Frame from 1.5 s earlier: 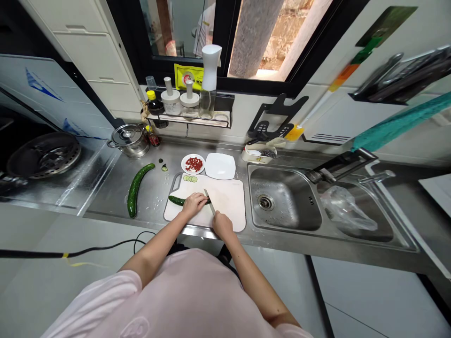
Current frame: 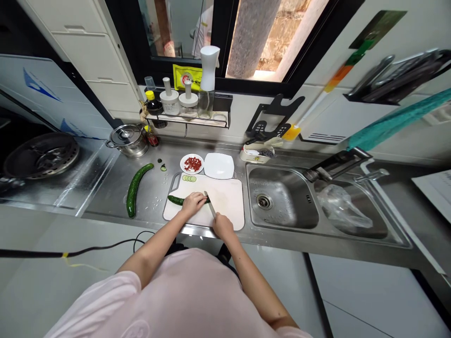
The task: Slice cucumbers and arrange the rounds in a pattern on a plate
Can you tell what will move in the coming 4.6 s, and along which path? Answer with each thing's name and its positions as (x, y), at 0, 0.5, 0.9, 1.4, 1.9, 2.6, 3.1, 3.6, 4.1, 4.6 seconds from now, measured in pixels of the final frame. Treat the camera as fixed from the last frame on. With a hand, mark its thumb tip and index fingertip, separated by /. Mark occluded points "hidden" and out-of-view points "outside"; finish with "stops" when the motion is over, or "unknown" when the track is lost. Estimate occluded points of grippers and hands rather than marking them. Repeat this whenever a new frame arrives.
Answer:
kitchen knife: (211, 207) (213, 212) (214, 206) (220, 205) (221, 206) (226, 205) (226, 205) (226, 207) (226, 207) (224, 202)
cucumber slice: hidden hidden hidden (213, 196) (210, 196) (191, 182) (196, 179) stops
left hand: (206, 200)/(208, 199) (205, 200)/(207, 199) (205, 199)/(207, 199) (197, 188)/(198, 185) (210, 196)/(211, 194) (193, 182)/(193, 181) (193, 180)/(194, 177) (194, 178)/(195, 179) (195, 179)/(196, 178) (199, 192)/(199, 192)
right hand: (217, 219)/(216, 219) (219, 223)/(218, 223) (220, 219)/(220, 219) (225, 214)/(226, 204) (223, 213)/(224, 202) (231, 215)/(233, 205) (230, 215)/(232, 205) (231, 216)/(231, 206) (230, 217)/(231, 207) (230, 210)/(230, 204)

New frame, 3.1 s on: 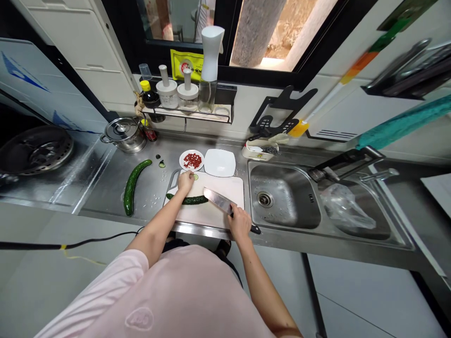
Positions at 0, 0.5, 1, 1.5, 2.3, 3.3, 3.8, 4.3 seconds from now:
kitchen knife: (226, 205) (226, 206) (226, 207) (224, 201) (221, 193) (211, 199) (211, 200) (214, 208)
left hand: (192, 177)/(194, 175) (193, 176)/(195, 176) (194, 177)/(195, 176) (198, 191)/(199, 190) (202, 196)/(202, 195) (205, 200)/(207, 197) stops
right hand: (230, 215)/(232, 205) (231, 216)/(232, 205) (230, 216)/(232, 206) (231, 210)/(230, 204) (224, 204)/(223, 202) (216, 210)/(216, 211) (216, 213)/(216, 213) (220, 220)/(219, 220)

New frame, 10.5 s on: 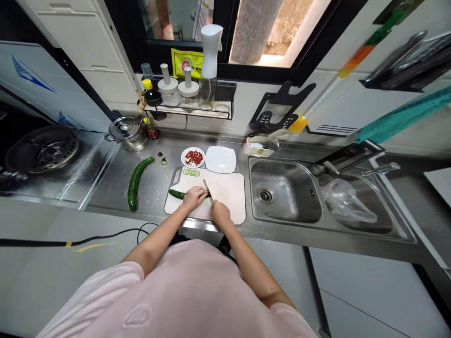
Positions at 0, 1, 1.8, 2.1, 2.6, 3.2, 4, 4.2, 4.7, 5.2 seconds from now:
kitchen knife: (209, 194) (209, 192) (212, 201) (211, 197) (212, 200) (214, 205) (222, 200) (223, 200) (226, 202) (227, 203)
cucumber slice: hidden hidden hidden hidden hidden hidden (211, 189) (210, 189) (205, 181) (200, 174)
left hand: (207, 194)/(208, 193) (207, 194)/(208, 193) (207, 194)/(208, 193) (207, 194)/(208, 193) (207, 194)/(208, 193) (207, 193)/(208, 193) (206, 185)/(207, 181) (210, 190)/(211, 186) (202, 180)/(203, 179) (196, 174)/(198, 173)
right hand: (215, 206)/(214, 206) (214, 203)/(213, 204) (217, 213)/(217, 213) (216, 208)/(215, 208) (217, 210)/(216, 210) (220, 216)/(219, 216) (227, 209)/(229, 199) (227, 209)/(229, 198) (232, 211)/(233, 201) (232, 212)/(233, 203)

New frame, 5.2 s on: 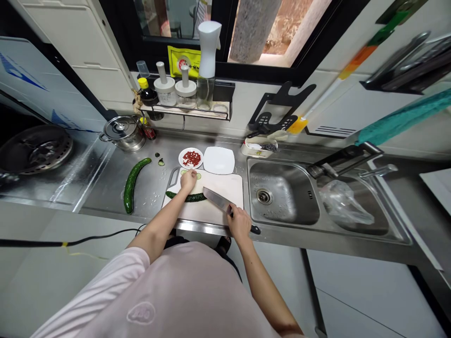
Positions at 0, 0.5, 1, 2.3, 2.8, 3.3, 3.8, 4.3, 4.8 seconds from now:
kitchen knife: (225, 205) (224, 204) (225, 204) (214, 198) (210, 196) (209, 195) (212, 204) stops
left hand: (194, 176)/(196, 174) (195, 177)/(197, 176) (195, 177)/(197, 176) (203, 197)/(205, 194) stops
right hand: (230, 215)/(231, 205) (229, 214)/(230, 206) (232, 213)/(232, 206) (218, 207)/(219, 209) (215, 206)/(216, 206) (215, 207)/(214, 207) (218, 217)/(217, 217) stops

